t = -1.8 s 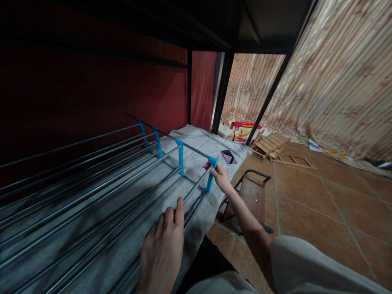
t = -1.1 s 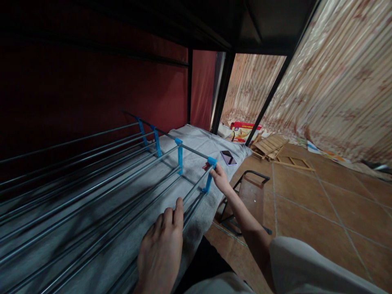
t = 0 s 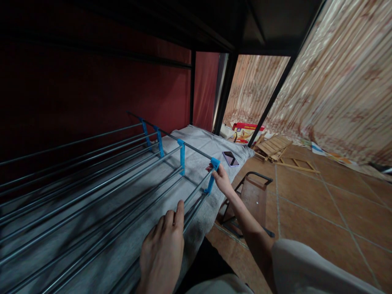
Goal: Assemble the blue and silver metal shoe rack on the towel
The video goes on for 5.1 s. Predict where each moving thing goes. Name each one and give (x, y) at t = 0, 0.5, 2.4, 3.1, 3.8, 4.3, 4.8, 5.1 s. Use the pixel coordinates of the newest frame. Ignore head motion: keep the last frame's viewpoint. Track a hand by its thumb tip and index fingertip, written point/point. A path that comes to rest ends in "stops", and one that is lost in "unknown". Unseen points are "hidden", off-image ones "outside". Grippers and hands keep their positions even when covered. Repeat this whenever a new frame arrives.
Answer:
blue and silver metal shoe rack: (118, 192) (120, 192) (125, 189) (128, 177) (137, 169) (139, 167) (140, 165) (141, 165)
left hand: (171, 224)/(180, 204) (170, 230)/(179, 212) unknown
right hand: (211, 170)/(210, 166) (213, 178)/(213, 164) (201, 157)/(197, 153) (204, 156)/(200, 153) (205, 152)/(200, 153) (206, 150)/(201, 153) (212, 143)/(203, 153) (210, 142)/(202, 153)

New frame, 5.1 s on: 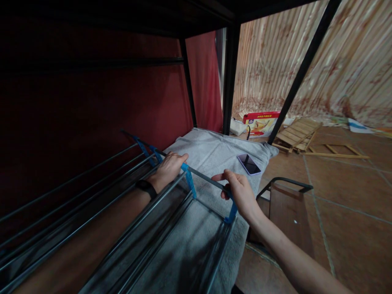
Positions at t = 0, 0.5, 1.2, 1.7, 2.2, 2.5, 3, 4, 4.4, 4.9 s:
blue and silver metal shoe rack: (129, 219) (131, 220) (132, 224) (134, 223) (135, 223) (131, 228) (124, 231) (97, 280) (92, 286) (92, 290)
left hand: (183, 163)/(186, 165) (184, 164)/(185, 166) (181, 165)/(187, 163) (184, 167)/(185, 168) (182, 167)/(185, 167) (182, 167)/(185, 167) (175, 166)/(182, 157) (219, 283)/(214, 254) unknown
right hand: (222, 167)/(212, 181) (223, 168)/(212, 181) (243, 178)/(222, 190) (242, 176)/(227, 198) (242, 175)/(226, 197) (238, 176)/(223, 191) (227, 175)/(216, 182) (247, 187)/(231, 188) (245, 195)/(233, 196) (242, 195)/(228, 191)

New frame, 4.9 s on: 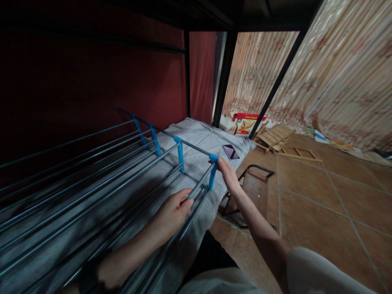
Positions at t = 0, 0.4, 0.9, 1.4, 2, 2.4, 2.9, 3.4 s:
blue and silver metal shoe rack: (118, 189) (118, 192) (119, 194) (111, 198) (69, 237) (77, 240) (42, 266) (44, 264)
silver metal rod: (168, 225) (169, 226) (170, 225) (166, 239) (161, 257) (159, 264) (155, 266) (155, 265)
left hand: (197, 200)/(198, 197) (196, 200)/(198, 201) (202, 197)/(195, 206) unknown
right hand: (219, 159)/(210, 160) (219, 160)/(210, 161) (220, 159)/(210, 161) (221, 160)/(211, 160) (209, 203)/(209, 199) outside/(137, 286) outside/(130, 291) outside/(132, 287)

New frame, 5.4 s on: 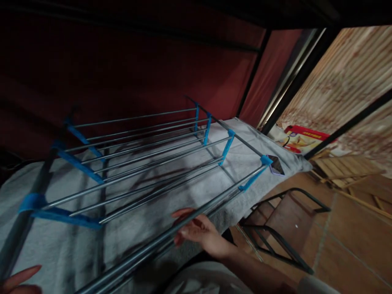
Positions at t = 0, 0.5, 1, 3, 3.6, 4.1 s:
blue and silver metal shoe rack: (156, 167) (161, 161) (164, 157) hidden (168, 153) (168, 154)
silver metal rod: (190, 219) (203, 219) stops
silver metal rod: hidden (170, 184) (172, 178) (178, 167) stops
right hand: (184, 231)/(175, 217) (215, 173)/(216, 169) (215, 169)/(218, 166) unknown

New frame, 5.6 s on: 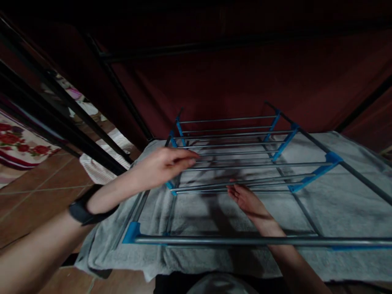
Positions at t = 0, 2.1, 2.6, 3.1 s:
silver metal rod: (230, 185) (232, 176) (233, 174) (228, 176)
right hand: (236, 186)/(234, 184) (250, 173)/(251, 179) (253, 173)/(253, 179) (251, 175)/(254, 181)

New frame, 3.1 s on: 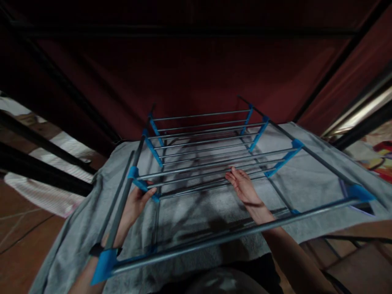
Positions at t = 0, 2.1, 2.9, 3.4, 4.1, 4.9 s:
left hand: (157, 188)/(152, 186) (158, 190)/(152, 181) (162, 200)/(161, 196) stops

